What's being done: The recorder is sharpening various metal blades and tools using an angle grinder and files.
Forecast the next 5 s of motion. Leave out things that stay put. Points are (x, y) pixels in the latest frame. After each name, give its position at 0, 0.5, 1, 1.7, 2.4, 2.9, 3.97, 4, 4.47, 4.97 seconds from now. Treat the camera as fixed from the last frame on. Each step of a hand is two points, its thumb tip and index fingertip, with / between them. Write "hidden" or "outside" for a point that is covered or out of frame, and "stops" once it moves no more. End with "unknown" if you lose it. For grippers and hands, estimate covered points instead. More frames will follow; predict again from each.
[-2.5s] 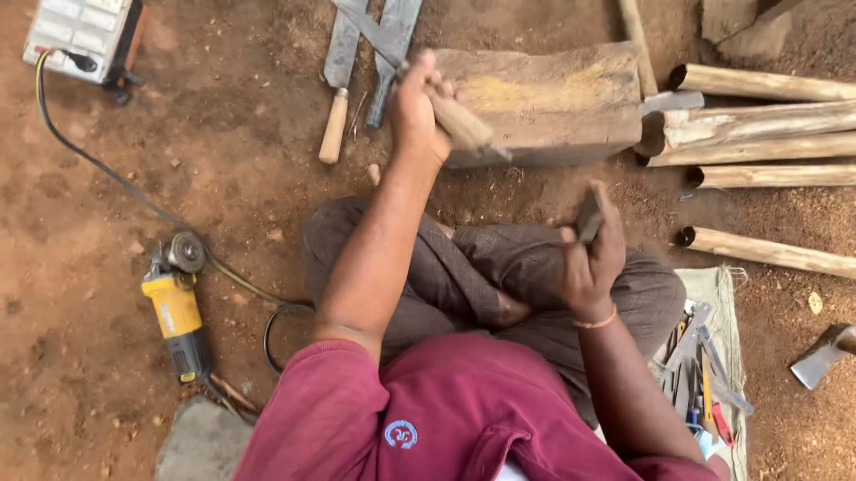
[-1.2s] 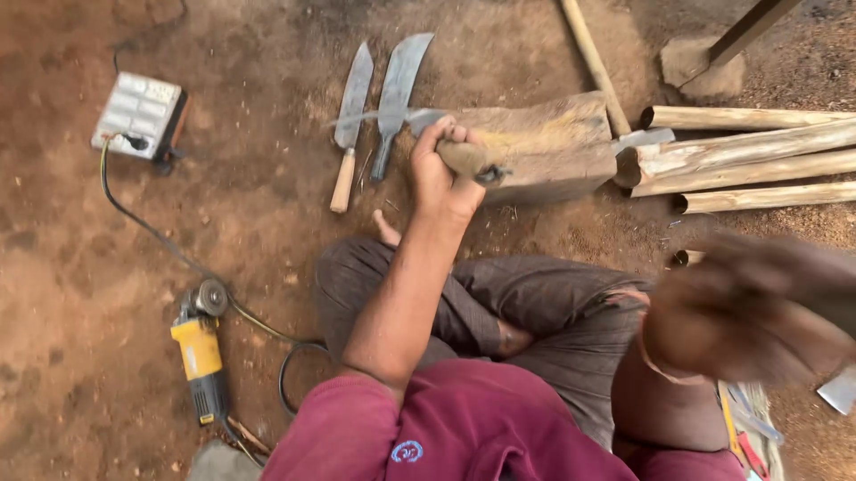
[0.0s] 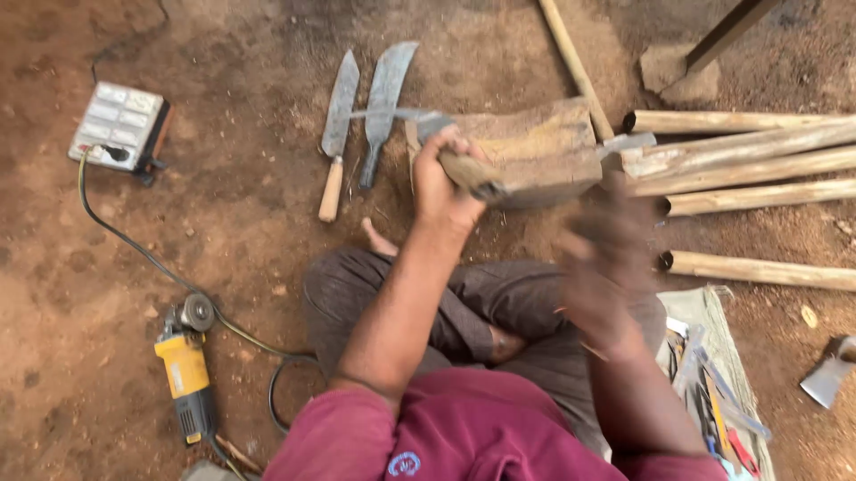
curved sickle with wooden handle: (431, 126) (430, 113) (429, 116) (436, 107) (451, 93) (440, 108) (415, 104) stops
short flat metal bar: (615, 207) (802, 281) (794, 333) (540, 196) (800, 361) (795, 426) (591, 324) (563, 272) (526, 218) (520, 245)
left hand: (453, 127)/(450, 137) (460, 124)/(456, 128) (456, 123)/(453, 133) (458, 120)/(456, 131) (457, 120)/(460, 129) (458, 124)/(454, 137) (457, 112)/(454, 130) (457, 112)/(456, 130) (457, 118)/(456, 134) (475, 138)/(470, 137)
right hand: (578, 260)/(612, 216) (705, 288)/(730, 262) (780, 382)/(788, 357) (605, 243)/(612, 224) (711, 363)/(749, 343) (665, 349)/(685, 334) (536, 307)/(538, 263) (528, 289)/(530, 251) (520, 253)/(512, 243) (531, 263)/(514, 245)

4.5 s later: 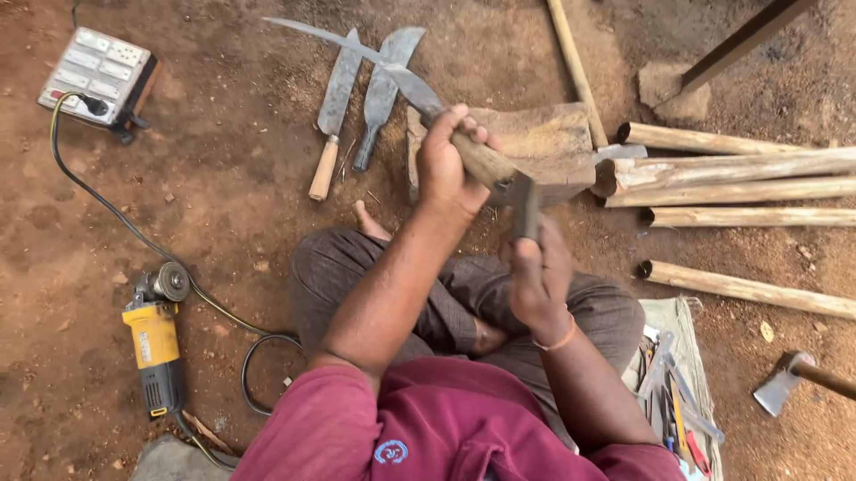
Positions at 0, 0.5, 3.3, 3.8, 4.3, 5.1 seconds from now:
curved sickle with wooden handle: (419, 92) (420, 95) hidden hidden hidden (388, 161)
short flat metal bar: (526, 211) (518, 237) (542, 145) (452, 176) (509, 203) (654, 269)
left hand: (461, 107)/(458, 123) (476, 129)/(470, 129) unknown
right hand: (518, 245)/(509, 235) (528, 256)/(511, 238) (516, 181)/(530, 147) (484, 203)/(481, 209) (473, 231)/(497, 162) (420, 210)/(427, 183)

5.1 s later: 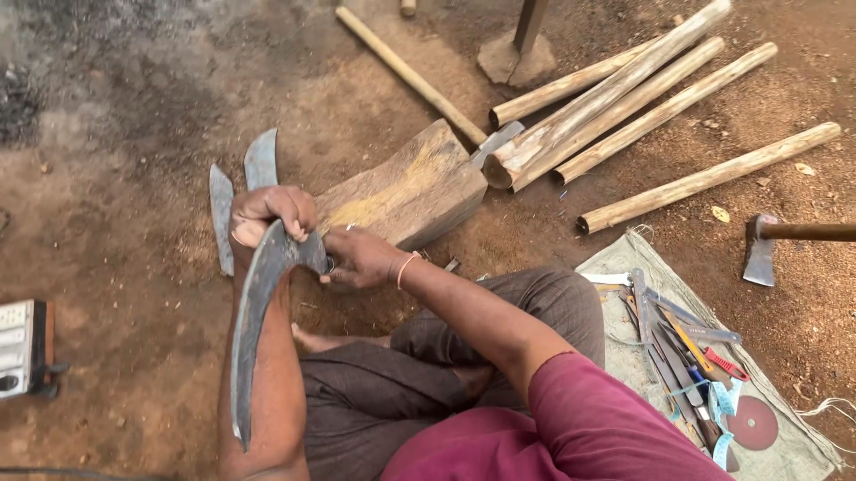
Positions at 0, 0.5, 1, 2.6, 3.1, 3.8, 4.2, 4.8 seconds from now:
curved sickle with wooden handle: (288, 251) (234, 229) (276, 244) (354, 177) stops
yellow angle grinder: hidden hidden hidden outside (232, 333) (523, 222) (497, 191) (551, 183)
left hand: (275, 234)/(292, 231) (116, 180)/(175, 203) (147, 186)/(224, 203) (205, 460)/(192, 445) (153, 392)/(201, 358) (500, 221)/(518, 213) (514, 221)/(528, 218) (522, 301)/(513, 258)
right hand: (327, 280)/(323, 254) (312, 286)/(326, 266) (356, 333)/(348, 315) (417, 269)/(400, 244) (339, 451)/(314, 376) (499, 298)/(515, 256) (544, 260)/(541, 234) (552, 203)/(556, 180)

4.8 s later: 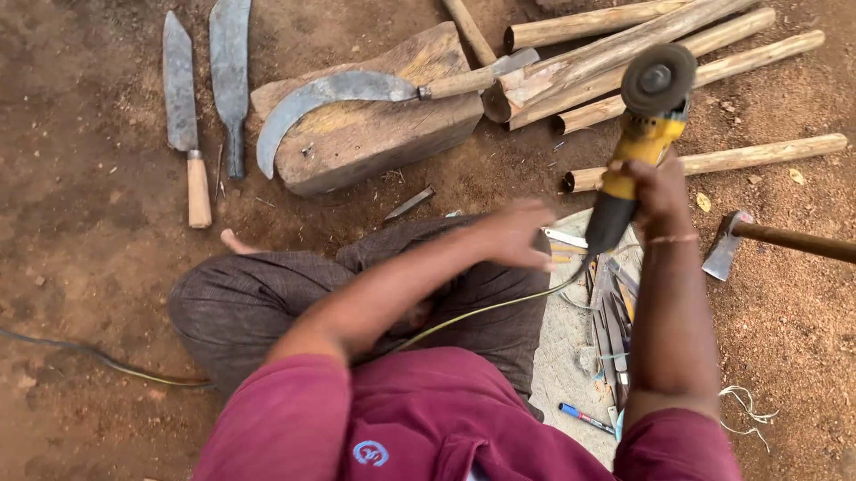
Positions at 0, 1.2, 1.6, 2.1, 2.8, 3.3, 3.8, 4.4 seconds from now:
curved sickle with wooden handle: (377, 87) (381, 97) (383, 95) (389, 93) (388, 100) (382, 105) (369, 95) (374, 109)
yellow angle grinder: (639, 154) (569, 115) (567, 113) (568, 113) (562, 127) (572, 122) (582, 126) (632, 170)
left hand: (553, 270)/(554, 221) (439, 98)/(445, 95) (441, 99)/(445, 93) (443, 96)/(448, 91) (444, 98)/(450, 96) (450, 114)/(448, 104) (453, 108)/(444, 102) (441, 110)/(441, 105)
right hand: (618, 168)/(628, 141) (552, 142)/(573, 120) (553, 141)/(574, 123) (554, 142)/(574, 121) (552, 156)/(578, 134) (562, 153)/(585, 129) (570, 160)/(590, 135) (615, 181)/(618, 160)

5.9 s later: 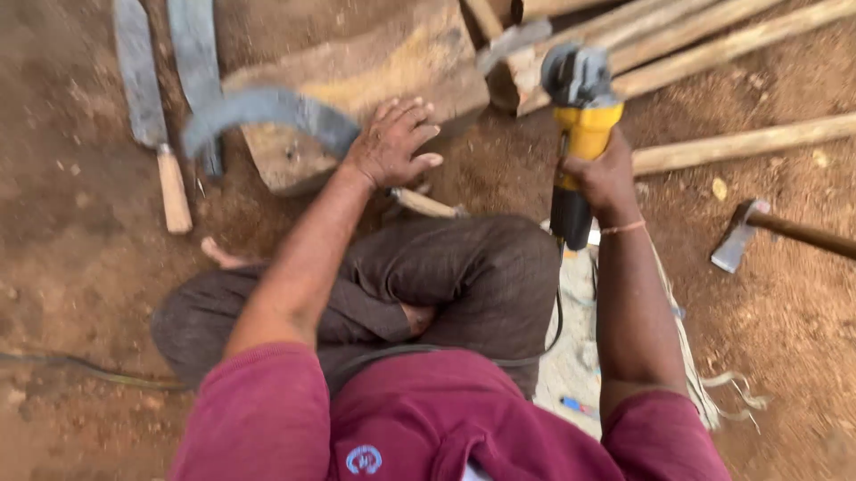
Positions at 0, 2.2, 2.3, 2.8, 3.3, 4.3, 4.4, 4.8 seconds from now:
curved sickle with wooden handle: (332, 128) (269, 81) (276, 84) (312, 97) (260, 133) stops
yellow angle grinder: (584, 140) (606, 130) (601, 130) (526, 163) (395, 140) (399, 124) (404, 119) (406, 118)
left hand: (431, 138)/(424, 125) outside unknown
right hand: (561, 157)/(577, 123) (587, 148)/(586, 110) (581, 151)/(582, 113) (505, 186)/(511, 142) (386, 170)/(381, 123) (393, 155)/(388, 111) (398, 154)/(396, 109) (401, 151)/(396, 109)

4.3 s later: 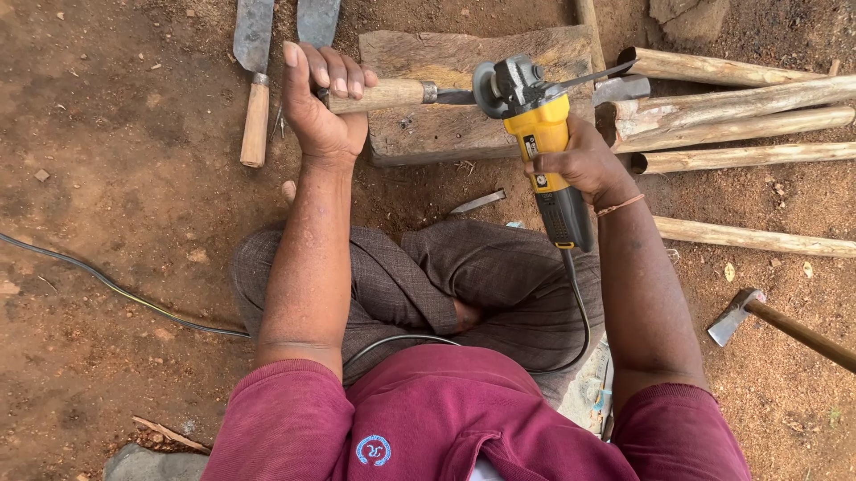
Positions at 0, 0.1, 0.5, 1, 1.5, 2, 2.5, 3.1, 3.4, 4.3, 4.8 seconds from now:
curved sickle with wooden handle: (460, 96) (460, 99) (461, 100) (456, 89) (429, 95) (420, 98) stops
yellow angle grinder: (544, 144) (549, 142) (550, 142) (564, 146) (544, 141) (522, 139) (520, 140) (524, 141) (534, 136) (540, 134) (528, 143)
left hand: (289, 56)/(321, 86) (288, 57)/(319, 86) (289, 58)/(320, 87) (302, 58)/(331, 43) (320, 48)/(319, 54) (334, 60)/(327, 71) (338, 62)/(329, 71) stops
right hand: (532, 168)/(533, 129) (534, 169)/(537, 130) (536, 167)/(537, 130) (545, 169)/(551, 135) (533, 164)/(533, 127) (510, 166)/(508, 126) (510, 168)/(508, 128) (516, 168)/(512, 134) (522, 165)/(523, 128) (526, 160)/(534, 123) (518, 169)/(515, 131)

